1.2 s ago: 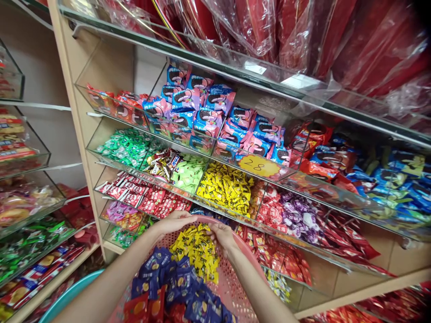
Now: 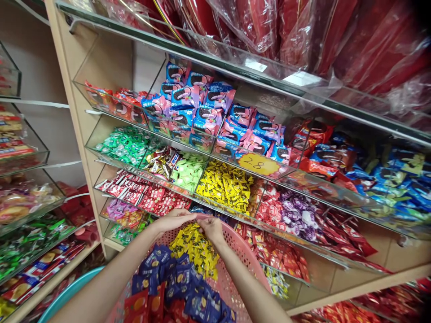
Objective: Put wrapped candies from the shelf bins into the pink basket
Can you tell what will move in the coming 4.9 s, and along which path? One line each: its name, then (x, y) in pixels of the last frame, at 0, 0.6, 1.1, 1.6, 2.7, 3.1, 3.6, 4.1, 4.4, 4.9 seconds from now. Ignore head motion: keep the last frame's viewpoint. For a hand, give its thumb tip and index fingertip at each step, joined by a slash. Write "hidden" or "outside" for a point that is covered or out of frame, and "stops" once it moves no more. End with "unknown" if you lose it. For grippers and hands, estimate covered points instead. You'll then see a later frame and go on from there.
yellow wrapped candy: hidden hidden hidden hidden (197, 226) (198, 225) (197, 225) (198, 224) (197, 226) (208, 223)
left hand: (198, 215)/(197, 221) (198, 217)/(197, 221) (197, 216)/(196, 222) (196, 211)/(193, 226) (195, 222)/(192, 225) (195, 224)/(193, 227) (194, 226)/(191, 229) (195, 227)/(192, 229) (196, 224)/(193, 227) (197, 216)/(198, 220)
right hand: (198, 219)/(200, 229) (224, 192)/(223, 191) (225, 191)/(224, 193) (209, 227)/(208, 229) (200, 228)/(200, 233) (201, 227)/(202, 232) (200, 228)/(201, 233) (204, 224)/(203, 225) (202, 223)/(202, 226) (210, 219)/(212, 224)

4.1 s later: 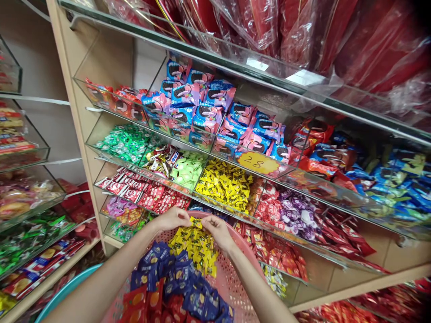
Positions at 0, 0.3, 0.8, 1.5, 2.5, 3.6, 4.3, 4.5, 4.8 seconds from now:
yellow wrapped candy: (197, 223) (196, 224) (207, 222) hidden hidden hidden hidden hidden hidden
yellow wrapped candy: hidden hidden hidden hidden hidden (204, 216) (196, 226) stops
left hand: (194, 224)/(191, 227) (195, 222)/(192, 225) (196, 214)/(197, 218) (196, 214)/(195, 220) (198, 215)/(197, 219) (194, 212)/(197, 219) (193, 221)/(192, 222) (194, 219)/(192, 221) (194, 217)/(190, 220)
right hand: (203, 222)/(202, 224) (201, 221)/(201, 225) (210, 217)/(211, 223) unknown

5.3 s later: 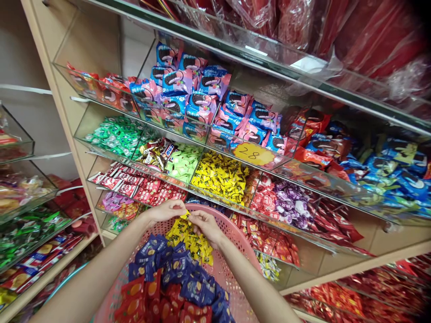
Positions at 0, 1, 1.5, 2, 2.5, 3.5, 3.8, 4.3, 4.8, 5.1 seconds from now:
yellow wrapped candy: (186, 215) (196, 222) (189, 220) hidden hidden hidden hidden hidden hidden hidden
yellow wrapped candy: hidden hidden hidden hidden hidden hidden (224, 191) (191, 221) stops
right hand: (190, 217)/(190, 217) (195, 223)/(198, 221) (189, 222)/(188, 219) (189, 224)/(187, 220) (188, 223)/(188, 218) (226, 182)/(226, 185) (223, 191)/(222, 194) (193, 227)/(193, 230) stops

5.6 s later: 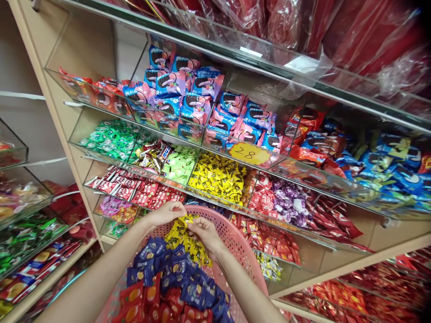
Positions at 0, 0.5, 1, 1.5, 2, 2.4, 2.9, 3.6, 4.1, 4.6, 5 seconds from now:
yellow wrapped candy: (187, 220) (209, 221) (204, 233) hidden hidden hidden hidden hidden hidden hidden hidden
right hand: (191, 223)/(192, 225) (212, 220)/(213, 221) (205, 235)/(207, 236) (191, 235)/(195, 236) (193, 235)/(195, 238) (192, 234)/(194, 237) (189, 240)/(191, 241) (199, 249)/(198, 250) (200, 246)/(197, 247) stops

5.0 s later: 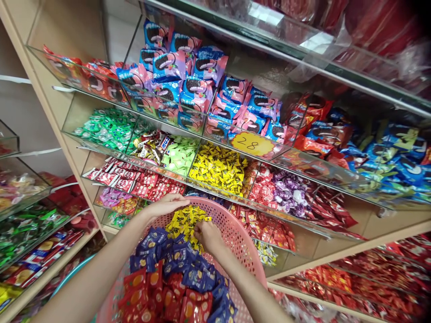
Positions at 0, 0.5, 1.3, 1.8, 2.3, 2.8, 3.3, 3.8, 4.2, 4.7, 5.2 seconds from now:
yellow wrapped candy: hidden hidden hidden (194, 209) (192, 213) (189, 213) (189, 214) (212, 206) (204, 224) hidden hidden
left hand: (191, 202)/(191, 206) (190, 202)/(188, 206) (190, 203)/(188, 206) (191, 202)/(191, 207) (189, 211)/(186, 215) (188, 210)/(187, 213) (186, 213)/(181, 217) (189, 204)/(189, 211) stops

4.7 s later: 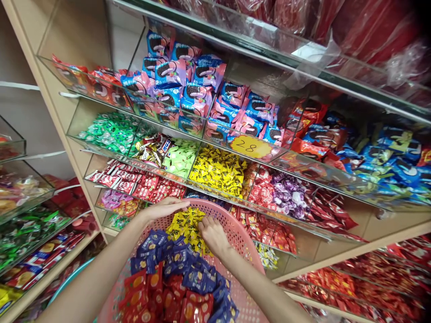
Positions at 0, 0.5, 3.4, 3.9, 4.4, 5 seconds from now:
pink plastic basket: (185, 275) (185, 276) (264, 271) (265, 278) (251, 271) (250, 274)
left hand: (188, 204)/(190, 212) (188, 203)/(189, 211) (258, 226)/(242, 230) (254, 232)/(236, 230) (242, 205)/(229, 215) (239, 208)/(226, 218)

